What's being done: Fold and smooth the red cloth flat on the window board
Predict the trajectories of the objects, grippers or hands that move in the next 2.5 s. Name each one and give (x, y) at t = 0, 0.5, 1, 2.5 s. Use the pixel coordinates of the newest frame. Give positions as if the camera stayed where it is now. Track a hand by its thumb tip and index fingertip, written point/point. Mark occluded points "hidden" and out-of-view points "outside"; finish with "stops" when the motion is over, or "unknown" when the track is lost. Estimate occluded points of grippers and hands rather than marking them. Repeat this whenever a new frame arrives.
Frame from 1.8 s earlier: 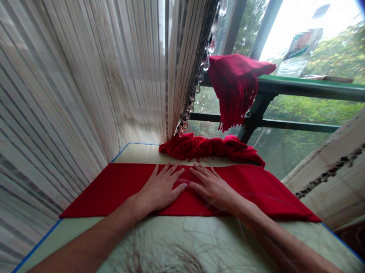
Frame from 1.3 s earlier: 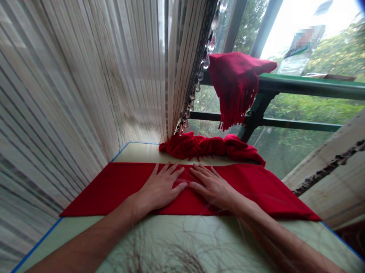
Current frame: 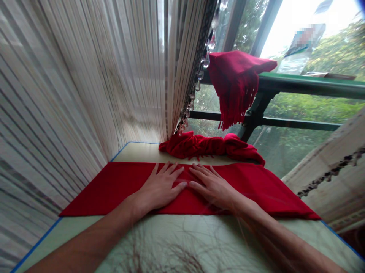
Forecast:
left hand: (186, 184)/(184, 168) (187, 184)/(183, 169) (187, 185)/(185, 169) (182, 181)/(178, 165)

